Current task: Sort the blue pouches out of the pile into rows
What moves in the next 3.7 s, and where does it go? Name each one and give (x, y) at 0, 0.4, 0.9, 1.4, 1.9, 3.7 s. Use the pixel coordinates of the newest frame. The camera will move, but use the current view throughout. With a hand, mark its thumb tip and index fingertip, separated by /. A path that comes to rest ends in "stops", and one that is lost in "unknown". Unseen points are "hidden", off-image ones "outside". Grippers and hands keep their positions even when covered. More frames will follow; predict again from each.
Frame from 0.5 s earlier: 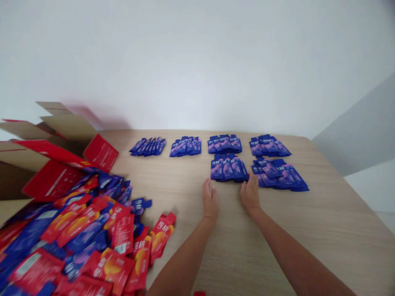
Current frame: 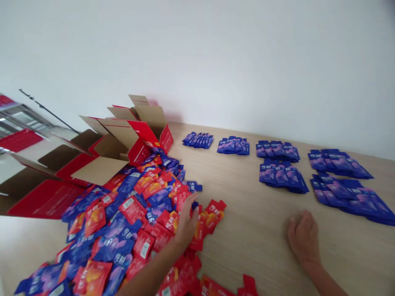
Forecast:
pile of red and blue pouches: (130, 230) (130, 230) (145, 217) (142, 227) (137, 252) (151, 210)
left hand: (196, 208)/(198, 197) (164, 165)/(167, 157) (183, 172)/(180, 162) (185, 181)/(184, 170) (191, 195)/(191, 180) (196, 183)/(197, 168)

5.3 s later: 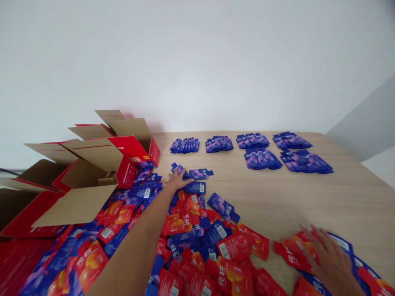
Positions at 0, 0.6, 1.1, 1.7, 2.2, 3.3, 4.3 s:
pile of red and blue pouches: (164, 243) (162, 235) (166, 241) (170, 247) (159, 256) outside outside
small heap of red and blue pouches: (330, 263) (375, 278) stops
stack of blue pouches: hidden (252, 187) (252, 187) (255, 195) (260, 208) outside outside
left hand: (193, 179)/(184, 169) (259, 229)/(249, 201) unknown
right hand: (306, 248)/(303, 228) (281, 241)/(279, 225) (320, 257)/(309, 240) (256, 216)/(255, 202) (274, 235)/(268, 221) outside outside

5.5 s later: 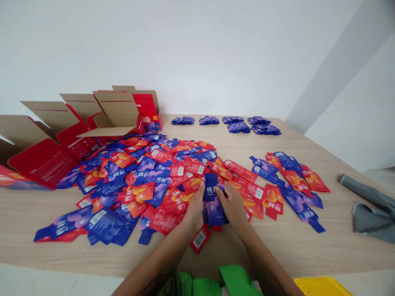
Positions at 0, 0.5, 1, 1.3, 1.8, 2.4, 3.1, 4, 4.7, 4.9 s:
stack of blue pouches: (214, 201) (218, 217) (207, 199) (207, 195) (201, 192) (210, 200) (218, 222) (212, 200) (216, 209) (220, 231)
blue pouch: (302, 208) (302, 208) (302, 208) (302, 208) (302, 208) (305, 208) (234, 217) hidden hidden hidden
left hand: (207, 183)/(214, 186) (220, 200)/(220, 204) (207, 184)/(210, 186) (213, 191)/(215, 190) (207, 188)/(207, 184) (218, 199)/(218, 196) (225, 217)/(229, 212) (220, 201)/(217, 196) (221, 211)/(225, 208) (224, 244)/(233, 237)
right hand: (215, 187)/(216, 193) (218, 185)/(218, 196) (204, 209)/(205, 216) (206, 210)/(209, 215) (258, 202)/(255, 198) (302, 212)/(312, 210) (235, 204)/(233, 184) (217, 207)/(216, 195) (263, 180)/(260, 174) (269, 172)/(271, 166)

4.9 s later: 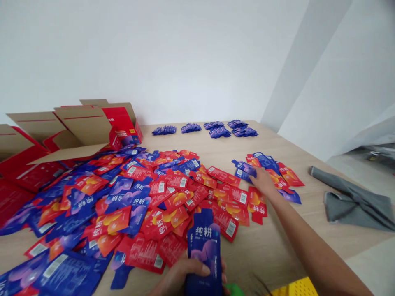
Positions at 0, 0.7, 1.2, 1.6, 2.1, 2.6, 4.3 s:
stack of blue pouches: (204, 255) (197, 201) (200, 184) (203, 187) (206, 188) (217, 201) (208, 193)
blue pouch: (245, 168) (243, 170) (211, 183) hidden hidden hidden hidden
blue pouch: (244, 176) (244, 176) (244, 176) (244, 176) (244, 176) (244, 176) (221, 202)
left hand: (208, 270)/(218, 259) (203, 195)/(202, 196) (206, 179)/(208, 184) (208, 186)/(206, 188) (207, 183)/(207, 184) (221, 204)/(219, 196) (210, 191)/(212, 191)
right hand: (251, 175)/(252, 168) (242, 172)/(250, 170) (213, 181)/(214, 182) (208, 191)/(209, 195) (215, 185)/(219, 190) (217, 183)/(215, 186) (228, 191)/(225, 180)

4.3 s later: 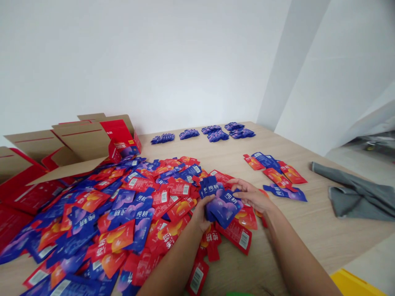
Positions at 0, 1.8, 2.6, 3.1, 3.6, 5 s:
blue pouch: (289, 192) (292, 193) (220, 205) hidden hidden hidden
blue pouch: (262, 160) (262, 160) (262, 160) (262, 160) (262, 160) (241, 192)
left hand: (215, 196)/(217, 196) (208, 189)/(221, 194) (217, 195)/(220, 193) (216, 195)/(220, 196) unknown
right hand: (233, 195)/(228, 184) (274, 193)/(272, 186) (221, 189)/(226, 195) (216, 188)/(215, 188) (224, 182)/(219, 180) (237, 172)/(249, 181)

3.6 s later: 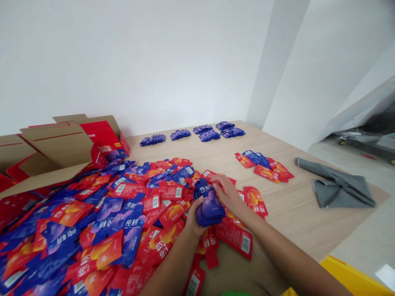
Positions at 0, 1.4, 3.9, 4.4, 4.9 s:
stack of blue pouches: (209, 204) (210, 204) (233, 239) (229, 242) (232, 234)
blue pouch: (252, 157) (235, 192) hidden hidden hidden
right hand: (216, 183)/(212, 181) (229, 173)/(241, 181) (241, 237)/(238, 217) (233, 264)/(230, 225) (232, 252)/(232, 223)

